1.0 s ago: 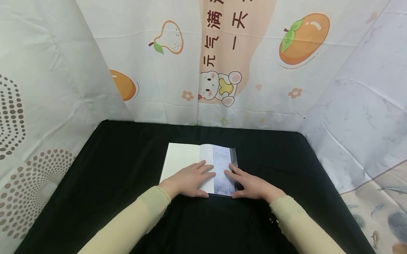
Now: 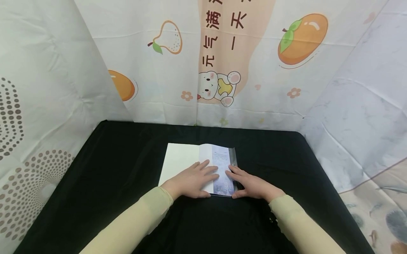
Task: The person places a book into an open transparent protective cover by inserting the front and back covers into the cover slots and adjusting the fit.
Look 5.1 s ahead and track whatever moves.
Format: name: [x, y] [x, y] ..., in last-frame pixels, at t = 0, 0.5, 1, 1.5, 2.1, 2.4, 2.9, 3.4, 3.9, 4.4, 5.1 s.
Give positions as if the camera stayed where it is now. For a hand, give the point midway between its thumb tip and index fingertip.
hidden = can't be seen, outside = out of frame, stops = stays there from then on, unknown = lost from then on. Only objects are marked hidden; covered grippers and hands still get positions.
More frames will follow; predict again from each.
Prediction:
left hand: [219, 187] [219, 189] [217, 187] [216, 189] [211, 186] [210, 185] [212, 183] [210, 181] [207, 183] [207, 188] [206, 190]

